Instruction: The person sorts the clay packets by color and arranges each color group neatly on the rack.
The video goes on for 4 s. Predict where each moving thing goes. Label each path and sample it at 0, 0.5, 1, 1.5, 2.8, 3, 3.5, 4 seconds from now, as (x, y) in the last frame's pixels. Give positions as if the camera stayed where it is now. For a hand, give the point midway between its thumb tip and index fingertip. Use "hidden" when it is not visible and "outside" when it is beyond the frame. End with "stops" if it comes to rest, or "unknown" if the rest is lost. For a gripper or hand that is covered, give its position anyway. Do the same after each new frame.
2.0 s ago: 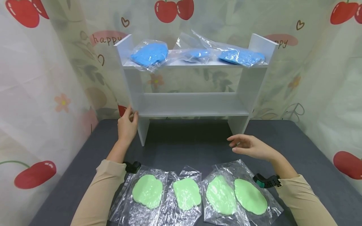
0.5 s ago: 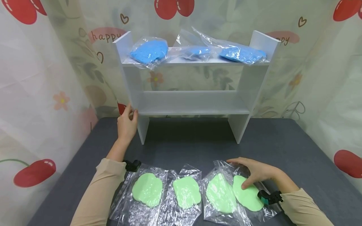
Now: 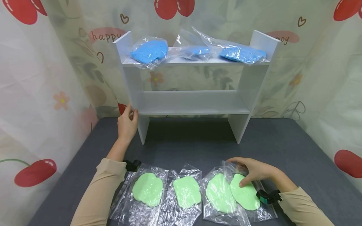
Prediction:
bagged green clay packet: (245, 192) (245, 194) (228, 184) (217, 172) (202, 149) (199, 142) (193, 130) (187, 118)
right hand: (230, 170) (230, 169) (228, 158) (225, 152) (217, 137) (215, 132) (210, 122) (205, 114)

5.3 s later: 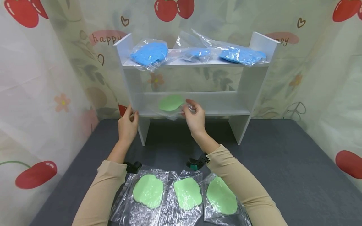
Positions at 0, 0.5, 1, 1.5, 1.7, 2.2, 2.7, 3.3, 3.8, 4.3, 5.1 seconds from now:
bagged green clay packet: (171, 104) (165, 104) (160, 103) (155, 103) stops
right hand: (185, 103) (178, 105) (170, 108) (160, 114) (159, 115) (161, 119) (175, 139) (195, 159) (209, 168) (212, 176) (212, 178)

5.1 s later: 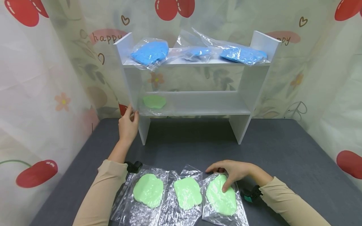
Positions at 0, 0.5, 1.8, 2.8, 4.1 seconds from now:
bagged green clay packet: (221, 195) (220, 191) (221, 178) (218, 165) (212, 142)
right hand: (212, 178) (212, 176) (217, 161) (218, 149) (220, 129)

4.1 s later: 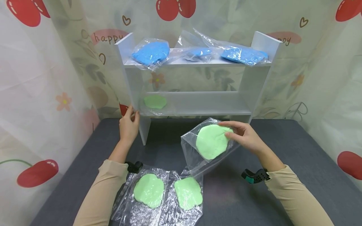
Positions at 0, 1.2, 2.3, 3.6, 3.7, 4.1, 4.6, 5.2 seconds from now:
bagged green clay packet: (213, 142) (212, 114) (210, 93) (189, 101) (187, 102) (184, 102) stops
right hand: (220, 129) (224, 111) (222, 97) (195, 102) (194, 103) (190, 105) (188, 108) (186, 108)

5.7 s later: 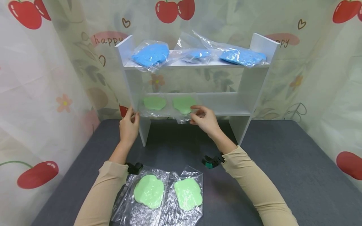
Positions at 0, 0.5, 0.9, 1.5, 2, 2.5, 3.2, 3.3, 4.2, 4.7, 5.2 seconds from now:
bagged squarish green clay packet: (188, 194) (188, 194) (188, 194) (188, 194) (188, 194) (188, 194) (188, 194) (189, 194) (189, 197) (191, 197) (194, 188)
right hand: (190, 111) (189, 111) (190, 111) (193, 124) (192, 148) (189, 163) (186, 177) (186, 179) (186, 181) (188, 178) (194, 171)

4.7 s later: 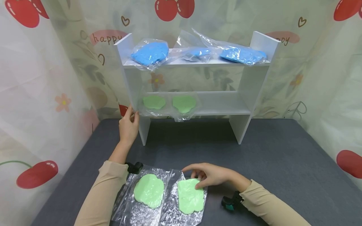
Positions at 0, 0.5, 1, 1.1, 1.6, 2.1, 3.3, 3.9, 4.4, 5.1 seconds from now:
bagged squarish green clay packet: (191, 196) (195, 187) (195, 185) (195, 186) (191, 194) (191, 198) (201, 166) (204, 151) (208, 137) (215, 112)
right hand: (188, 177) (194, 170) (195, 170) (194, 170) (189, 176) (188, 182) (204, 154) (210, 141) (216, 130) (223, 109)

